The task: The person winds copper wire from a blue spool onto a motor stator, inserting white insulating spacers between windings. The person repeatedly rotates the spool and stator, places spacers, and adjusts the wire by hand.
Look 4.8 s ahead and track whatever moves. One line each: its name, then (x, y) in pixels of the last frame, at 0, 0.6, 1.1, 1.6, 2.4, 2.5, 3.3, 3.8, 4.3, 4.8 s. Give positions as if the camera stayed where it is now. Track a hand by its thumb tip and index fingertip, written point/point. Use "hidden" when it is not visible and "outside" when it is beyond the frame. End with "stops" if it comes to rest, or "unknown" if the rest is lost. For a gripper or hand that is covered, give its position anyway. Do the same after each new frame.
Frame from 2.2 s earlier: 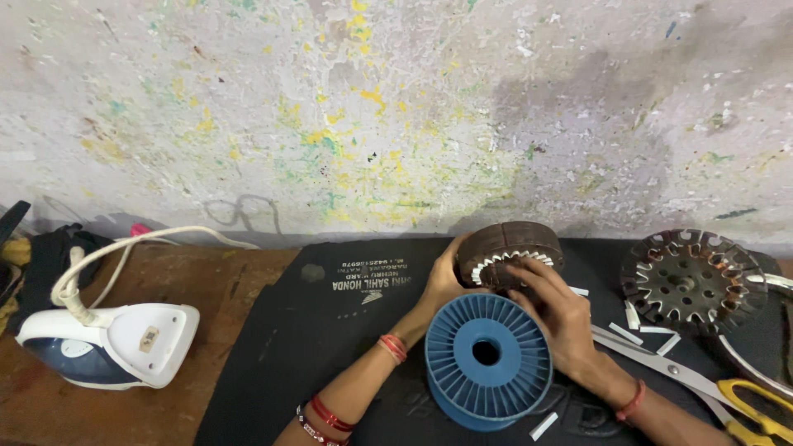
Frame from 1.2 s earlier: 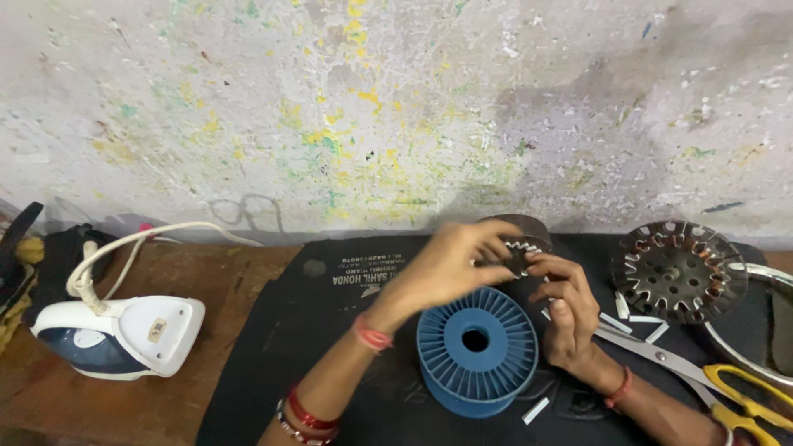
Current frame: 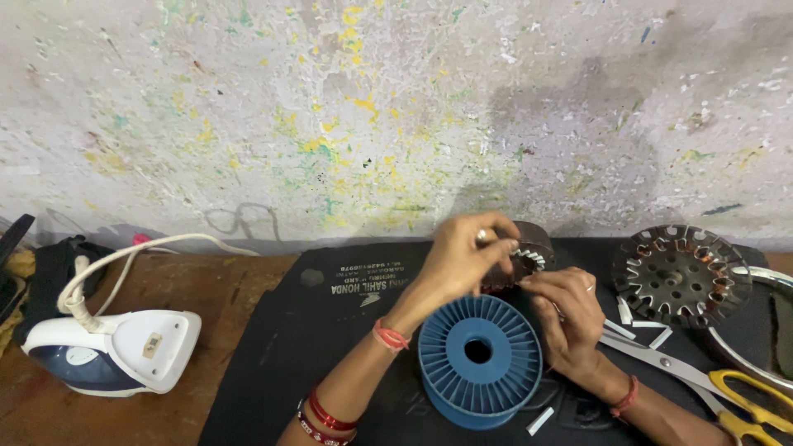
blue spool of copper wire: (480, 358) (480, 358) (480, 358) (482, 359) (456, 218) (418, 171) (373, 169) (372, 286) (374, 297) (376, 298)
left hand: (510, 244)/(515, 238) (458, 197)/(466, 190) (466, 239)/(433, 207) (525, 442)/(519, 301) (359, 196)/(431, 153) (320, 174)/(375, 143) (370, 189)/(286, 127) (408, 283)/(370, 224) (425, 304)/(391, 240) (425, 303)/(391, 241)
right hand: (539, 293)/(531, 280) (534, 328)/(521, 312) (551, 315)/(532, 298) (585, 279)/(567, 268) (516, 299)/(516, 285) (505, 315)/(501, 299) (510, 305)/(499, 293) (548, 286)/(537, 291) (686, 201)/(690, 234) (598, 237)/(613, 223)

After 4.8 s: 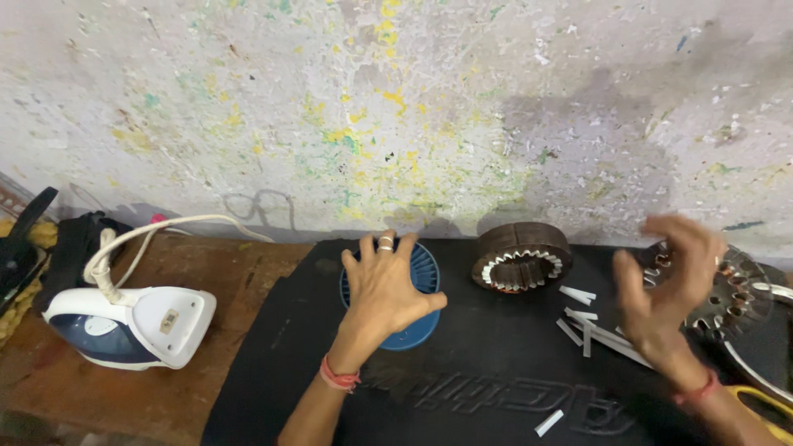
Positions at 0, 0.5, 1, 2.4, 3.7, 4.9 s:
blue spool of copper wire: (390, 291) (389, 290) (395, 287) (429, 347) (418, 261) (477, 355)
left hand: (440, 300)/(410, 236) (439, 299)/(409, 234) (419, 326)/(416, 236) (353, 338)/(444, 237) (445, 296)/(408, 212) (458, 371)/(485, 283)
right hand: (622, 244)/(639, 231) (443, 339)/(441, 289) (454, 349)/(453, 337) (493, 270)/(483, 279) (474, 314)/(468, 303) (511, 301)/(510, 287)

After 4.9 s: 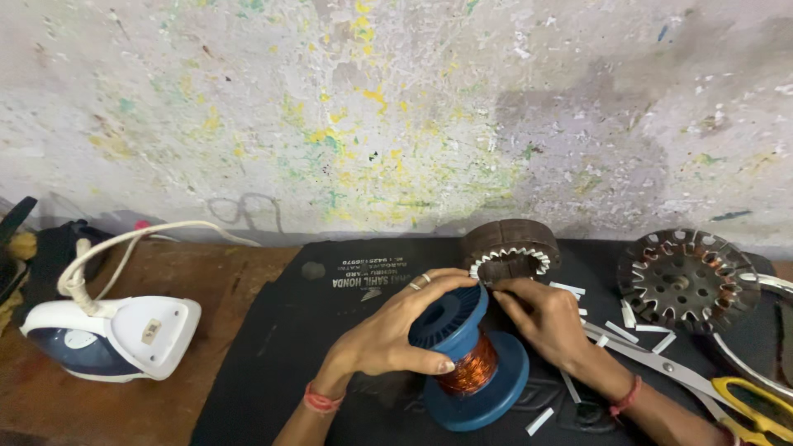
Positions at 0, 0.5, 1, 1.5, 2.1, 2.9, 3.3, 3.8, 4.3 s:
blue spool of copper wire: (465, 354) (474, 368) (397, 334) (412, 258) (406, 253) (393, 263) (414, 295) (396, 315) (390, 246)
left hand: (445, 372)/(472, 282) (454, 400)/(485, 301) (297, 299)/(428, 254) (403, 310)/(340, 233) (398, 294)/(338, 219) (412, 274)/(357, 218) (378, 280)/(397, 235) (315, 278)/(409, 235) (403, 291)/(344, 221)
right hand: (500, 298)/(498, 284) (495, 300)/(494, 261) (484, 337)/(481, 325) (474, 336)/(463, 318) (488, 312)/(480, 291) (558, 266)/(554, 290) (550, 275)/(541, 290) (527, 299)/(565, 271) (459, 385)/(459, 373)

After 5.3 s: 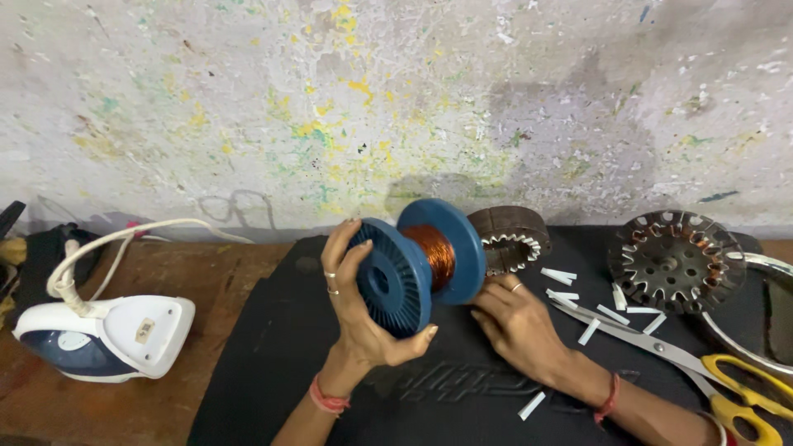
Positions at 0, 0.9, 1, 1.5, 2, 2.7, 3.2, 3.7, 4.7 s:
blue spool of copper wire: (419, 263) (415, 270) (407, 266) (394, 269) (388, 331) (450, 353) stops
left hand: (431, 319)/(366, 242) (386, 310)/(346, 224) (383, 307)/(336, 227) (422, 302)/(370, 237) (422, 348)/(396, 275) (448, 295)/(443, 287) (459, 285)/(466, 229) (472, 269)/(467, 233) (471, 287)/(468, 233)
right hand: (475, 314)/(470, 299) (498, 289)/(488, 275) (498, 296)/(486, 285) (460, 345)/(454, 329) (501, 281)/(497, 247) (473, 302)/(465, 279) (486, 288)/(479, 266) (524, 263)/(511, 242) (499, 287)/(495, 278)

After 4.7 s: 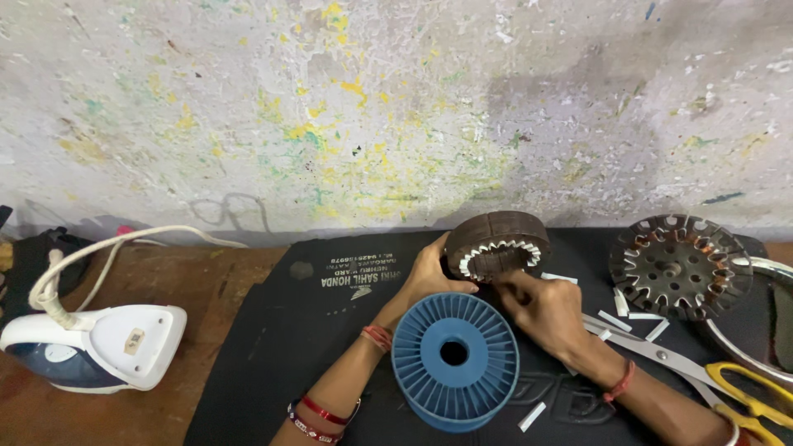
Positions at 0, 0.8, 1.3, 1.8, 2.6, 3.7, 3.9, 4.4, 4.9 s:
blue spool of copper wire: (455, 359) (455, 359) (455, 359) (455, 359) (455, 359) (463, 362) (466, 362) (477, 357) (477, 357)
left hand: (475, 290)/(473, 234) (477, 285)/(474, 239) (477, 276)/(477, 233) (474, 278)/(462, 227) (445, 268)/(436, 263) (450, 312)/(467, 311) (451, 296)/(467, 302) (458, 233)/(470, 236) (476, 220)/(487, 229)
right hand: (504, 290)/(500, 280) (495, 281)/(498, 273) (494, 272)/(496, 266) (487, 297)/(491, 288) (507, 340)/(497, 316) (500, 281)/(509, 278) (498, 273)/(514, 281) (502, 261)/(514, 270) (503, 270)/(512, 272)

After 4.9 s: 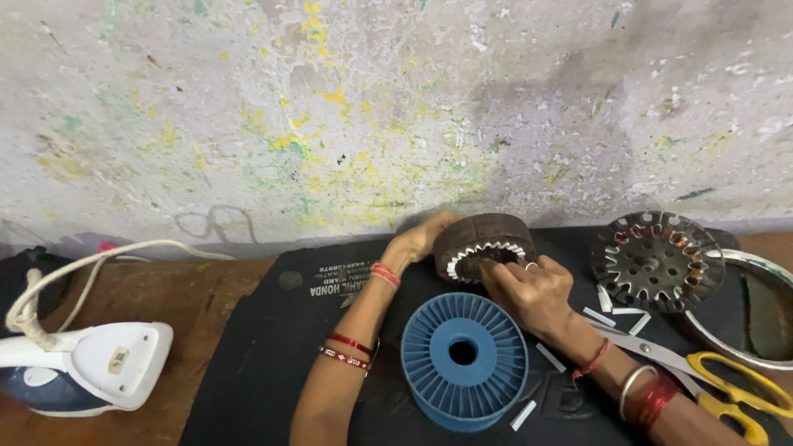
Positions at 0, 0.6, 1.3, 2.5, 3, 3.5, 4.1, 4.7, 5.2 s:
left hand: (460, 222)/(471, 231) (461, 241)/(476, 234) (458, 223)/(469, 231) (450, 204)/(442, 210) (496, 322)/(466, 303) (501, 276)/(504, 262) (480, 231)/(479, 236) (485, 228)/(493, 216) (506, 279)/(517, 248)
right hand: (486, 271)/(494, 273) (501, 266)/(521, 282) (493, 278)/(510, 288) (524, 264)/(521, 256) (550, 269)/(531, 260) (556, 272)/(531, 264) (490, 255)/(492, 227) (559, 230)/(544, 239) (594, 243)/(572, 236)

